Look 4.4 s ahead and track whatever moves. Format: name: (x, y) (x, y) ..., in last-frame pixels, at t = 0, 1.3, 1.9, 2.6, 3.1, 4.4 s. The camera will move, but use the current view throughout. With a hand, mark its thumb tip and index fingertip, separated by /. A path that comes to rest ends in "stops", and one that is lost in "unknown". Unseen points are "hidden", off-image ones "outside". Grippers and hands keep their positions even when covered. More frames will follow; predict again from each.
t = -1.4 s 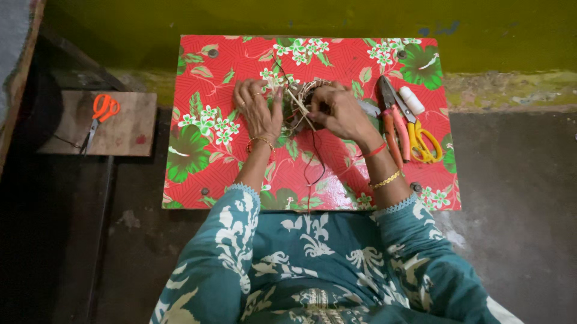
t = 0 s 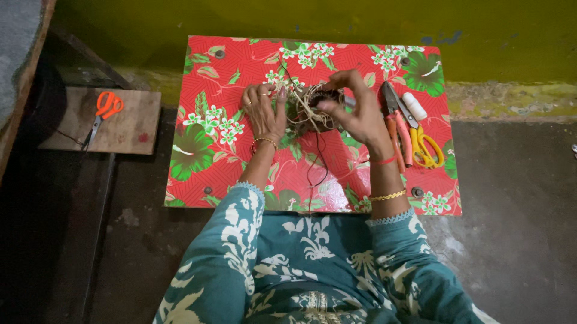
right hand: (322, 106)/(331, 88) (327, 106)/(331, 98) (312, 117)/(316, 111) (315, 113)/(320, 109) (348, 95)/(356, 86) (323, 107)/(323, 103)

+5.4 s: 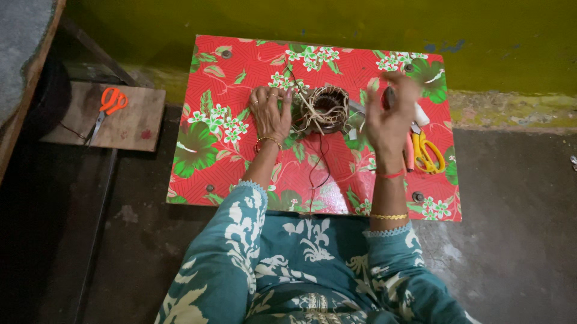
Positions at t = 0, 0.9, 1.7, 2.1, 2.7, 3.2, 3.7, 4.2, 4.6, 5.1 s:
beige binding string: (320, 115) (320, 115) (329, 116) (324, 116) (327, 116) (326, 117) (322, 122) (317, 120) (307, 113) (309, 118)
left hand: (290, 92)/(283, 100) (291, 93)/(282, 100) (286, 93)/(280, 98) (289, 93)/(281, 100) (289, 93)/(281, 99) (299, 109)/(285, 107) (321, 122)/(307, 124) (313, 119)/(304, 123) (300, 107)/(291, 112) (302, 114)/(298, 120)
right hand: (373, 93)/(382, 80) (374, 94)/(377, 94) (344, 113)/(350, 113) (348, 107)/(361, 97) (357, 98)/(362, 97) (362, 99)/(370, 94) (354, 109)/(360, 104) stops

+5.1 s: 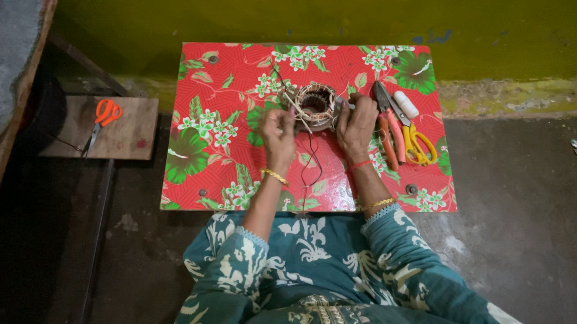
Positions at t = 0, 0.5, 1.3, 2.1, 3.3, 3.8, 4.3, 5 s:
beige binding string: (300, 113) (300, 118) (300, 112) (259, 120) (291, 117) (294, 117) (279, 121) (292, 120)
left hand: (293, 110)/(289, 117) (301, 119)/(293, 124) (296, 103)/(290, 109) (189, 110)/(187, 106) (295, 125)/(291, 122) (292, 123)/(291, 122) (263, 129)/(264, 127) (298, 128)/(291, 119)

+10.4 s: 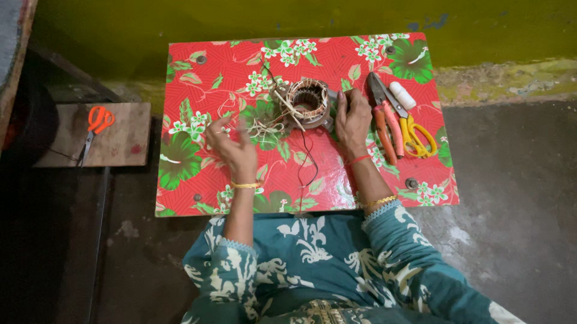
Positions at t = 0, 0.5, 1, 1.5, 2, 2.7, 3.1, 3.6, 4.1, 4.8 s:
beige binding string: (267, 130) (282, 119) (289, 112) (287, 113) (298, 111) (299, 116) stops
left hand: (242, 120)/(228, 123) (284, 119)/(281, 113) (287, 112)/(285, 111) (278, 102)/(266, 83) (290, 112)/(288, 87) (280, 105)/(272, 81) (283, 106)/(274, 87) (284, 105)/(274, 87) (288, 106)/(276, 87) (292, 108)/(276, 84)
right hand: (341, 93)/(346, 100) (343, 92)/(347, 97) (300, 108)/(303, 91) (303, 119)/(300, 92) (303, 120)/(300, 96) (300, 109)/(297, 89) (303, 108)/(303, 94) (304, 111)/(300, 96) (303, 108)/(297, 92) (296, 113)/(300, 100)

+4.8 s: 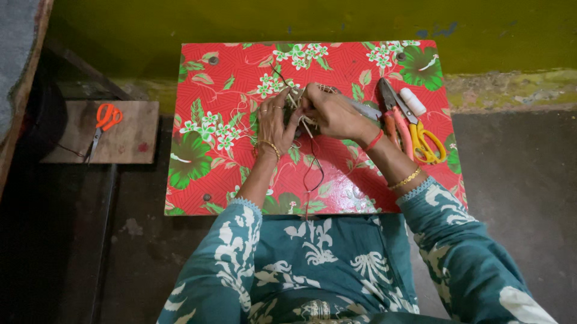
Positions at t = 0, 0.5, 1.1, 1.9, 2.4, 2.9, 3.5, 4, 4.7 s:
beige binding string: (306, 118) (309, 118) (307, 118) (302, 101) (300, 103) (297, 99) (294, 99) (290, 95) (303, 115)
left hand: (301, 110)/(285, 87) (301, 110)/(284, 87) (301, 110)/(285, 87) (299, 108)/(284, 85) (299, 108)/(284, 86) (297, 108)/(284, 87) (291, 103)/(283, 86) stops
right hand: (305, 115)/(310, 102) (311, 111)/(310, 96) (308, 111)/(312, 97) (311, 108)/(308, 99) (306, 114)/(304, 101) (305, 103)/(313, 97) (297, 101)/(306, 97) (295, 109)/(302, 101) (312, 115)/(309, 111)

